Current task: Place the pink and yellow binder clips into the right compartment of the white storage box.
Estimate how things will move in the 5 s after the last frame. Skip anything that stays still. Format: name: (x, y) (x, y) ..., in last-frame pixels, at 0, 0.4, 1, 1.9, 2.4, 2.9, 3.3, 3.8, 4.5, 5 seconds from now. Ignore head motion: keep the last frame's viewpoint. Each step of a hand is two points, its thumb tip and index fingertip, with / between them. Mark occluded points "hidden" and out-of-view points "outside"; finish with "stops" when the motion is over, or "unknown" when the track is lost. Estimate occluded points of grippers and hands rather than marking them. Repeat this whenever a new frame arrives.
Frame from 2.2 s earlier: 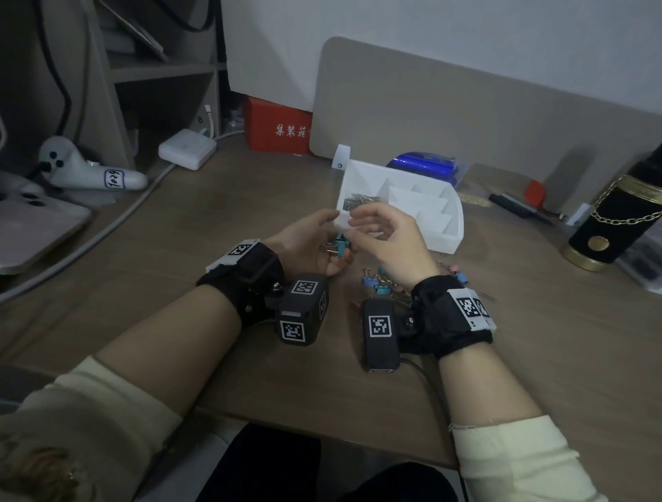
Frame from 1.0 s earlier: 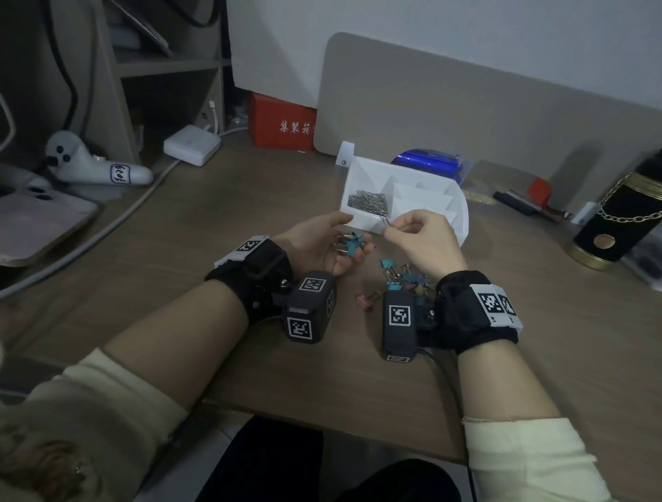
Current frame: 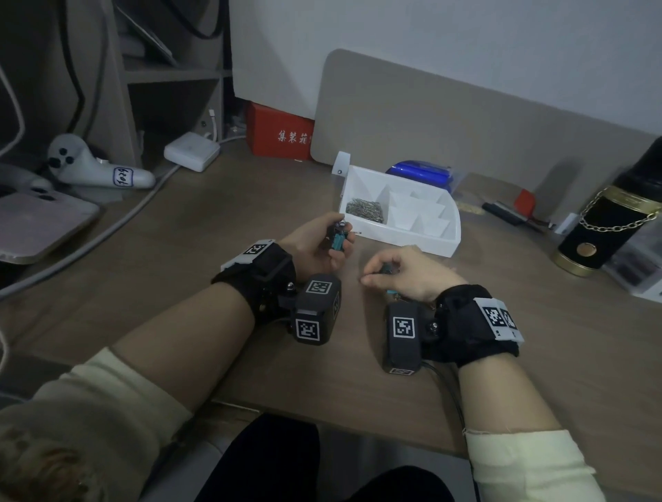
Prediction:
bunch of mostly teal binder clips: (338, 237) (338, 239) (342, 240) (352, 249) (350, 247) (352, 248) (351, 249) (351, 250) (350, 247) (355, 253)
pink binder clip: (366, 292) (369, 283) (374, 272) hidden hidden hidden hidden hidden hidden hidden
teal binder clip: (392, 290) (392, 290) (392, 290) (392, 290) (392, 290) (378, 280) (400, 292) (390, 290) (377, 288) (383, 292)
left hand: (348, 220)/(345, 230) (347, 221)/(346, 231) (350, 224)/(352, 233) (364, 225)/(377, 240) (357, 221)/(373, 238) (359, 224)/(374, 238) (361, 224)/(374, 238) (362, 226)/(373, 239) (360, 227)/(370, 237) (366, 234)/(377, 244)
right hand: (360, 283)/(364, 282) (359, 282)/(374, 264) (372, 280)/(379, 277) (384, 231)/(381, 224) (383, 296)/(384, 277) (386, 281)/(386, 281) (388, 268)/(391, 271) (385, 276)/(384, 273) (388, 279)/(384, 276) (404, 236)/(396, 230)

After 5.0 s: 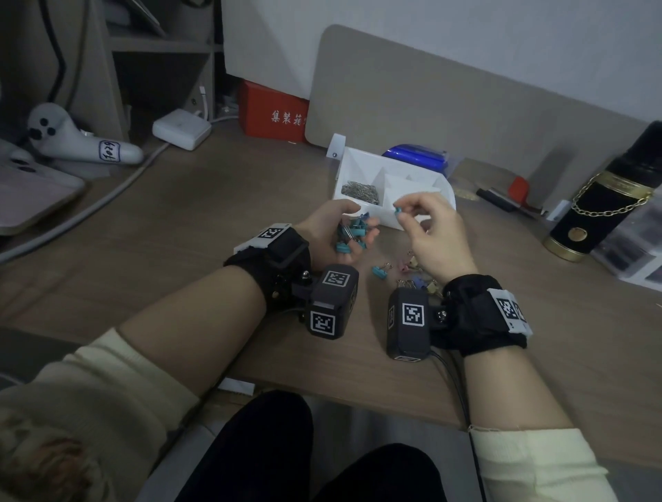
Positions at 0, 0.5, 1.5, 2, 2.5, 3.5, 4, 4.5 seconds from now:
small yellow binder clip: hidden hidden hidden hidden (390, 255) (380, 254) (376, 229) (371, 201)
right hand: (401, 215)/(393, 209) (392, 218)/(388, 217) (387, 216)/(380, 202) (389, 265)/(401, 262) (396, 254)/(395, 259) (397, 215)/(391, 199) (371, 250)/(379, 251) (369, 207)/(369, 201)

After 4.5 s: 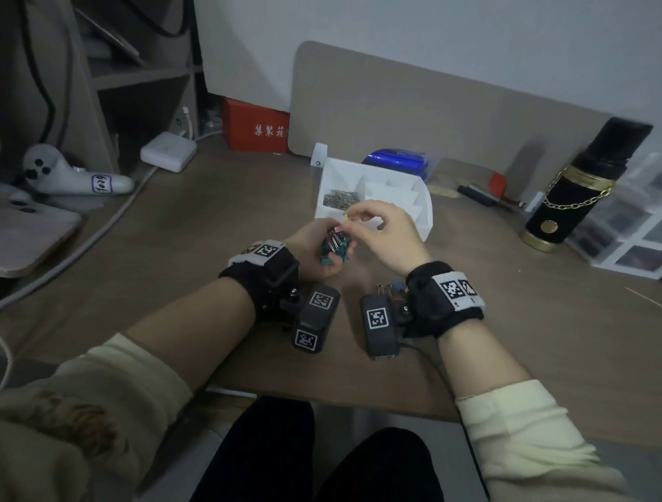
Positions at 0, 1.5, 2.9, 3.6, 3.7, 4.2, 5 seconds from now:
bunch of mostly teal binder clips: (334, 244) (375, 185) hidden hidden (395, 197) hidden hidden
left hand: (345, 231)/(353, 236) (373, 178)/(383, 174) (388, 173)/(397, 179) (395, 184)/(403, 181) (398, 180)/(405, 185) (396, 167)/(403, 181) (391, 211)/(402, 211)
right hand: (344, 222)/(344, 217) (382, 231)/(369, 228) (380, 206)/(384, 202) (388, 206)/(395, 201) (386, 204)/(399, 192) (399, 202)/(393, 187) (432, 276)/(429, 269)

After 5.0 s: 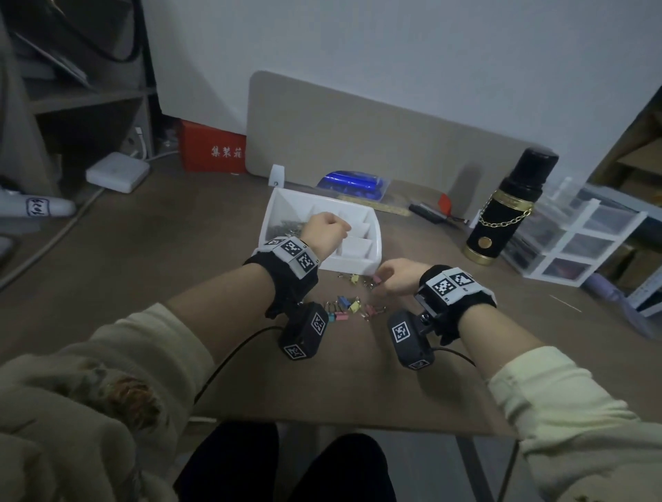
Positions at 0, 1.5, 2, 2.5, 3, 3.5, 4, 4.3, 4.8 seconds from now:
pink binder clip: (376, 279) (358, 287) (358, 287) (358, 287) (358, 287) (358, 287) hidden hidden hidden
left hand: (339, 229)/(349, 229) (340, 256)/(345, 259) (329, 255)/(332, 258) (328, 260)/(332, 267) (323, 258)/(330, 261) (338, 253)/(347, 264) (351, 284)/(343, 285) (350, 304)/(343, 303) (354, 299)/(337, 294)
right hand: (378, 289)/(377, 283) (369, 277)/(373, 277) (356, 266)/(359, 271) (330, 234)/(318, 229) (343, 285)/(343, 281) (336, 266)/(340, 255) (356, 300)/(352, 290) (362, 295)/(366, 287) (395, 281)/(396, 294)

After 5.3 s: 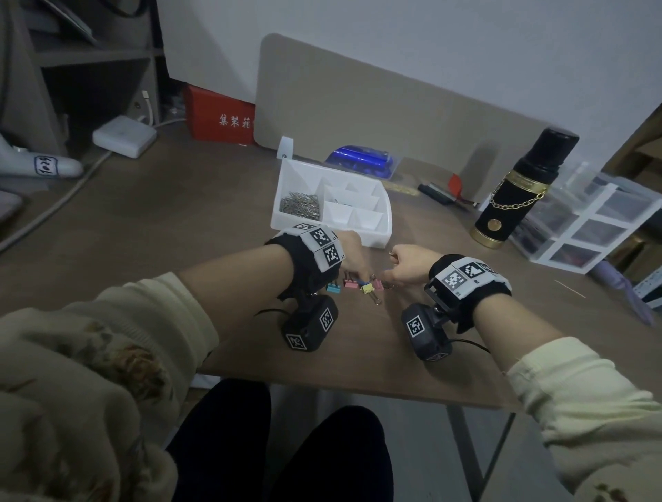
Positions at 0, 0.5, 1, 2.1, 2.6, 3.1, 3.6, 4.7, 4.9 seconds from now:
blue binder clip: (355, 278) (355, 278) (355, 278) (362, 283) (363, 285) (349, 224) (333, 216) (317, 232) (320, 237)
left hand: (365, 278)/(353, 268) (368, 256)/(357, 264) (346, 219)/(358, 238) (344, 268)/(318, 262) (348, 267)/(342, 272) (343, 225)/(354, 236) (334, 213)/(346, 217) (327, 218)/(329, 223) (332, 222)/(335, 231)
right hand: (383, 276)/(397, 272) (377, 261)/(391, 252) (344, 235)/(341, 221) (367, 290)/(363, 279) (367, 290)/(367, 283) (348, 231)/(350, 228) (336, 219)/(329, 206) (334, 284)/(339, 273) (346, 283)/(342, 278)

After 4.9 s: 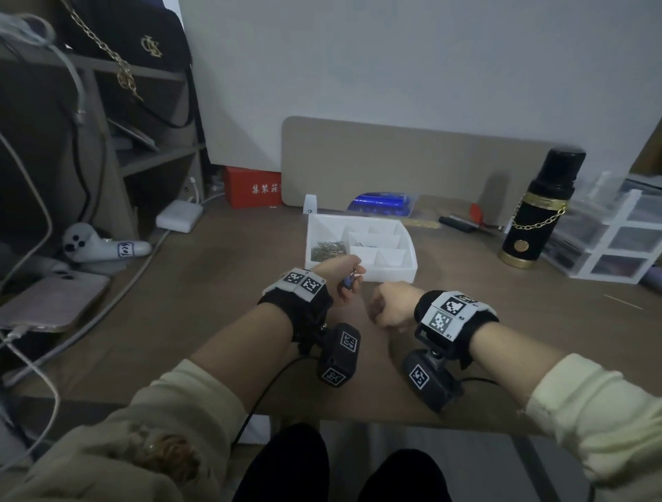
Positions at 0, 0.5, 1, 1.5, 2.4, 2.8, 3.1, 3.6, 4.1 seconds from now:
blue binder clip: (349, 279) (363, 274) hidden hidden hidden hidden hidden hidden hidden
left hand: (358, 264)/(361, 272) (360, 251)/(376, 269) unknown
right hand: (379, 319)/(375, 315) (375, 248)/(371, 235) (353, 240)/(344, 215) (357, 230)/(359, 205) (386, 263)/(371, 254) (400, 244)/(392, 249) (398, 248)/(388, 247) (399, 244)/(392, 239) (400, 238)/(392, 232)

